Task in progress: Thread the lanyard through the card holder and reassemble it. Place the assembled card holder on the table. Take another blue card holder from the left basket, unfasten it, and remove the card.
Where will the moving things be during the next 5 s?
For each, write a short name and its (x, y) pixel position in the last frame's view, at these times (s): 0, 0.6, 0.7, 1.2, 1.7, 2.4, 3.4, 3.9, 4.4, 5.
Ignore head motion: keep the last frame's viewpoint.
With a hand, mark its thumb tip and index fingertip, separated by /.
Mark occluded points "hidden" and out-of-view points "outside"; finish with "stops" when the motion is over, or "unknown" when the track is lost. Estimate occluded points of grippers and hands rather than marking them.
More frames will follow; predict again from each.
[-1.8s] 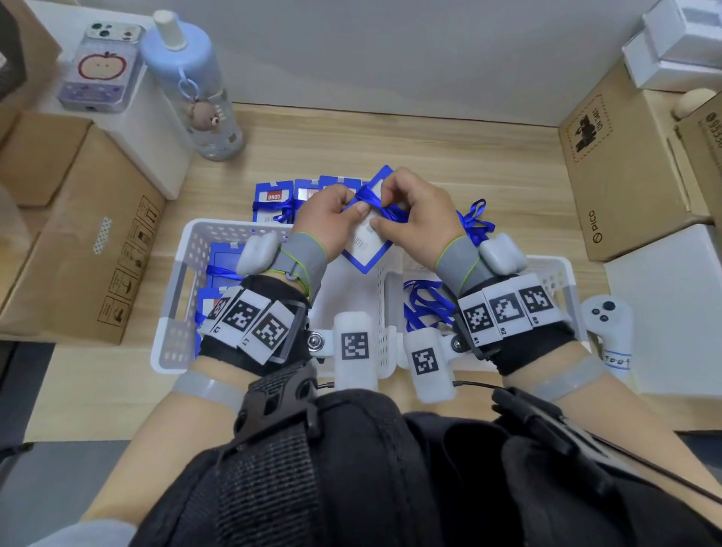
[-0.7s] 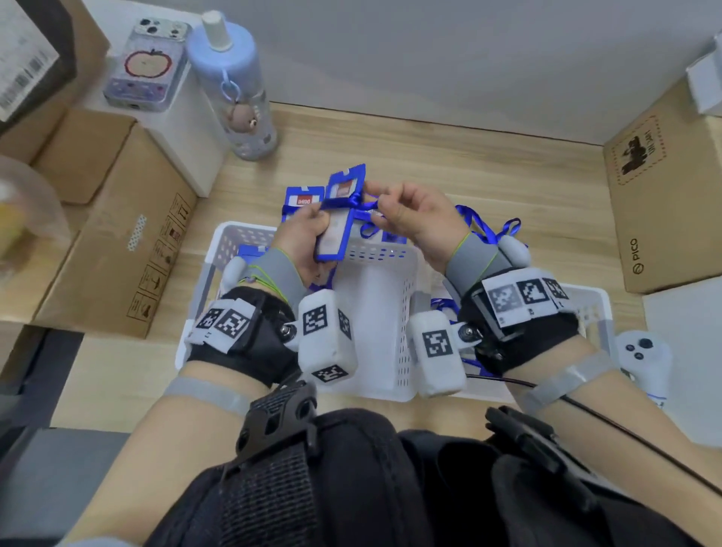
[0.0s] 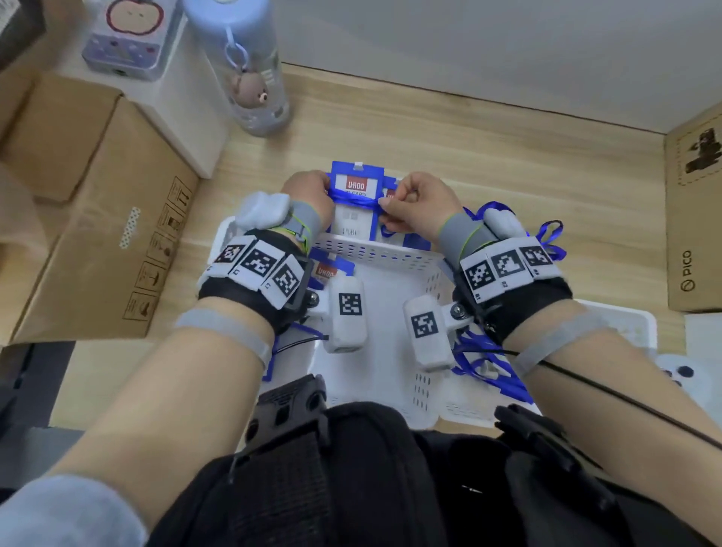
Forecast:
blue card holder: (326, 274) (326, 274) (326, 274) (321, 285) (335, 275) (407, 258) (385, 274) (374, 270) (415, 264) (424, 248)
blue lanyard: hidden (319, 289) (319, 289) (327, 302) (343, 290) (424, 278) (478, 291) (433, 305) (406, 345) (416, 340)
left hand: (321, 200)/(330, 190) (323, 207)/(335, 206) (321, 230)/(328, 231) (309, 281)/(296, 260) (322, 274)/(323, 250) (446, 291)/(420, 250) (416, 278)/(417, 270) (403, 272)/(413, 241) (445, 285)/(450, 265) (465, 333)/(451, 210)
right hand: (381, 201)/(396, 200) (389, 207)/(390, 199) (381, 225)/(382, 224) (339, 310)/(334, 295) (376, 280)/(354, 268) (435, 288)/(443, 278) (528, 225)/(533, 240) (440, 286)/(453, 287) (471, 241)/(440, 268) (510, 228)/(499, 276)

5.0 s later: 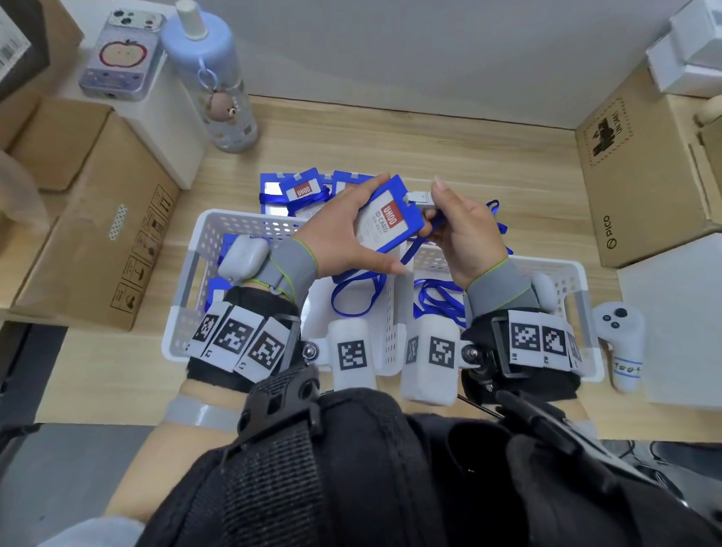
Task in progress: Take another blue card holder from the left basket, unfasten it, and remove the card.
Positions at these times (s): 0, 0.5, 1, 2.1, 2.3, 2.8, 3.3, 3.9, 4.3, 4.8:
blue card holder: (379, 223) (375, 222) (378, 216) (384, 230) (392, 202) (368, 189) (360, 202) (363, 208) (377, 234) (370, 255)
blue lanyard: (370, 280) (371, 276) (375, 270) (415, 235) (416, 238) (408, 246) (446, 189) (460, 221) stops
blue lanyard: (439, 300) (439, 300) (439, 300) (439, 300) (439, 300) (439, 300) (439, 300) (439, 300) (439, 300) (447, 318)
left hand: (408, 266)/(388, 175) (385, 260)/(383, 188) (395, 259)/(397, 198) (398, 271)/(431, 212) (404, 240)/(442, 178) (388, 212)/(414, 154) (378, 214)/(391, 173) (387, 223)/(392, 183) (398, 245)/(410, 208) (399, 265)/(406, 226)
right hand: (432, 179)/(427, 213) (421, 193)/(417, 205) (424, 190)/(421, 202) (480, 176)/(470, 188) (430, 196)/(410, 212) (410, 218)/(393, 234) (457, 195)/(459, 198) (463, 223)/(467, 206) (463, 295)/(465, 292) (454, 327)/(451, 322)

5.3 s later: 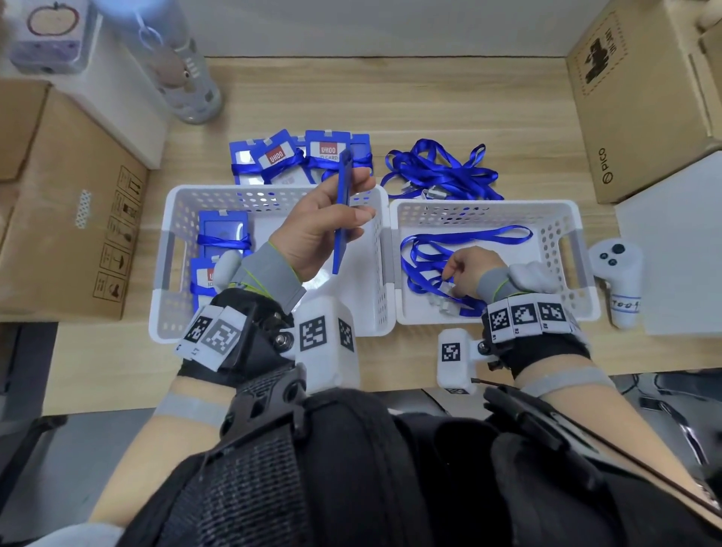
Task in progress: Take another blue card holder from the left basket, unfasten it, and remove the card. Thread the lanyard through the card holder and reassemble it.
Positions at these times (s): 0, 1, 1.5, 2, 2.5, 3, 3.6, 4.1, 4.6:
blue card holder: (342, 211) (365, 211) (361, 216) (363, 218) (357, 201) (345, 163) (373, 175) (348, 198) (348, 162)
blue lanyard: (435, 276) (442, 268) (439, 271) (440, 269) (434, 258) (375, 211) (366, 180) (348, 191) (335, 161)
left hand: (371, 217)/(378, 177) (378, 253)/(371, 173) (391, 262)/(377, 167) (383, 260)/(377, 177) (381, 236)/(363, 168) (350, 155)/(332, 152) (376, 196)/(367, 161) (349, 195)/(343, 167) (349, 179)/(339, 153)
right hand: (455, 290)/(445, 283) (393, 191)/(401, 201) (389, 199)/(398, 208) (375, 170)/(385, 215) (386, 159)/(393, 190) (355, 199)/(356, 218) (399, 158)/(388, 168) (348, 199)/(348, 200) (378, 176)/(375, 184)

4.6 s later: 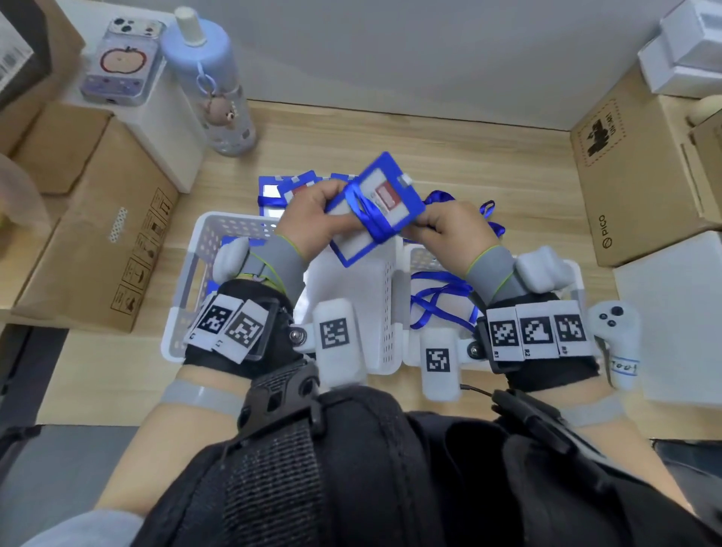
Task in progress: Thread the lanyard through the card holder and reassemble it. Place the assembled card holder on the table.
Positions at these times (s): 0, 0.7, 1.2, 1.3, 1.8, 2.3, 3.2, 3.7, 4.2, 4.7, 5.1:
blue card holder: (373, 209) (372, 218) (367, 214) (367, 218) (362, 219) (313, 199) (280, 190) (279, 201) stops
blue card holder: (222, 300) (222, 300) (222, 300) (222, 300) (222, 300) (222, 300) (222, 300) (222, 300) (222, 300) (234, 311) (287, 281)
blue lanyard: (369, 211) (379, 214) (371, 205) (373, 211) (359, 209) (318, 193) (277, 188) (277, 200) (275, 207) stops
blue lanyard: hidden hidden hidden hidden hidden hidden hidden hidden hidden (244, 317) (302, 281)
left hand: (372, 223)/(366, 200) (383, 212)/(361, 214) (361, 204)/(361, 208) (357, 203)/(365, 212) (347, 206)/(356, 216) (302, 206)/(309, 206) (255, 192)/(271, 181) (255, 200)/(263, 200) (275, 223)/(282, 216) (259, 288)/(267, 286) (315, 245)/(314, 232)
right hand: (399, 223)/(395, 230) (397, 206)/(405, 191) (365, 230)/(380, 193) (360, 248)/(373, 200) (359, 240)/(374, 235) (334, 185)/(350, 200) (301, 192)/(305, 182) (301, 204)/(293, 197) (314, 196)/(304, 184) (331, 218)/(326, 212) (309, 252)/(327, 251)

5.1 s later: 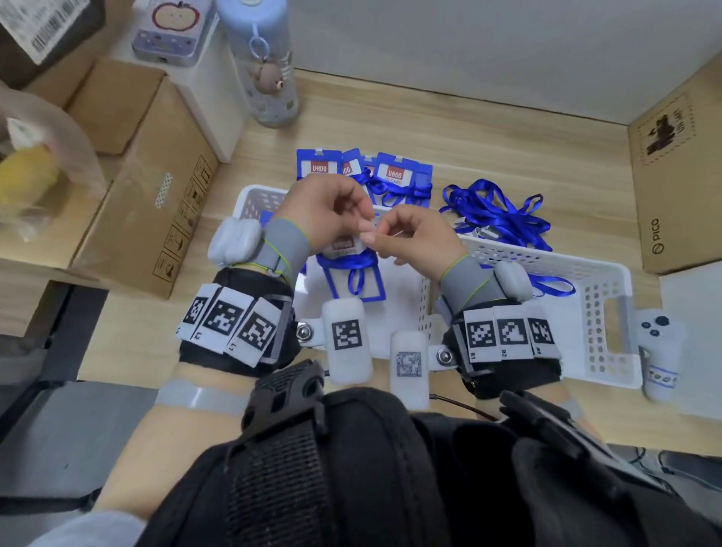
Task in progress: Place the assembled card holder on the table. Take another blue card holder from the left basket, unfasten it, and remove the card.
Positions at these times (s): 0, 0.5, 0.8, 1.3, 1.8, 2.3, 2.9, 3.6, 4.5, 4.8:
blue card holder: (351, 265) (417, 246) (458, 213) (448, 214) (438, 236) (396, 227) (438, 226) (448, 209) (468, 218) (475, 233)
blue lanyard: (351, 264) (416, 243) (458, 207) (451, 198) (493, 181) (440, 237) (430, 284) (445, 274) (430, 280) (429, 284)
left hand: (365, 228)/(370, 214) (419, 193)/(401, 154) (444, 227)/(433, 194) (442, 187)/(426, 199) (432, 216)/(418, 227) (403, 211)/(416, 176) (440, 210)/(457, 155) (472, 255)/(457, 161) (470, 266)/(484, 193) (476, 281)/(493, 217)
right hand: (360, 235)/(380, 235) (432, 211)/(455, 210) (478, 193)/(494, 191) (452, 213)/(471, 206) (541, 148)/(541, 149) (458, 210)/(471, 215) (469, 182)/(439, 197) (495, 168)/(488, 211) (489, 173)/(482, 183) (479, 184)/(474, 184)

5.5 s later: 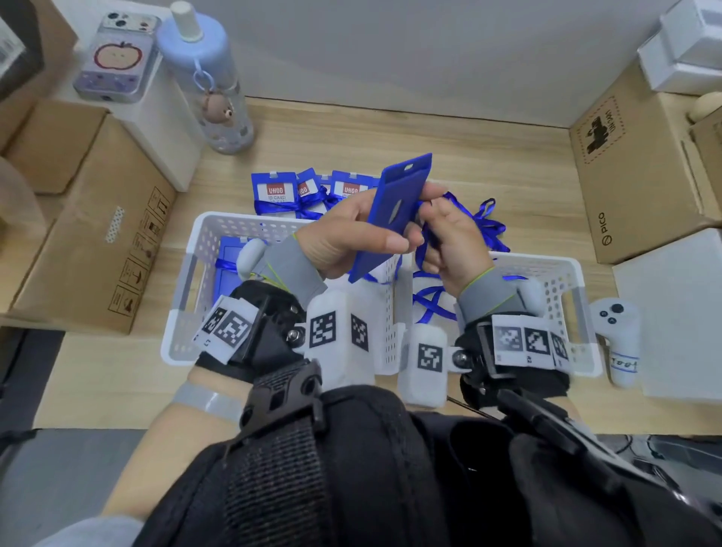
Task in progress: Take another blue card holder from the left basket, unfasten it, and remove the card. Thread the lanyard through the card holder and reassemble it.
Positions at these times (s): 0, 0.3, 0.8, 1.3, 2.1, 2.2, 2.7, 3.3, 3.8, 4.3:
blue card holder: (390, 217) (368, 196) (365, 201) (366, 209) (393, 243) (395, 256) (383, 275) (375, 279) (379, 248) (380, 234)
blue lanyard: (420, 250) (414, 262) (445, 172) (447, 193) (489, 231) stops
blue lanyard: (434, 302) (434, 302) (434, 302) (434, 302) (434, 302) (434, 302) (470, 306) (463, 315) (455, 309) (461, 289)
left hand: (412, 248)/(442, 196) (399, 201)/(419, 164) (386, 209)/(399, 173) (394, 217)/(402, 191) (423, 254)/(432, 225) (424, 268)/(432, 238) (413, 287)/(421, 256) (412, 302)/(409, 262) (406, 294)/(387, 219) (386, 271)/(383, 200)
right hand: (424, 201)/(416, 215) (420, 224)/(394, 238) (432, 204)/(439, 209) (460, 231)/(461, 225) (467, 316)/(460, 309) (466, 333)/(458, 326) (446, 353)/(445, 348) (452, 270)/(451, 268) (405, 239)/(412, 242) (412, 223)/(420, 226)

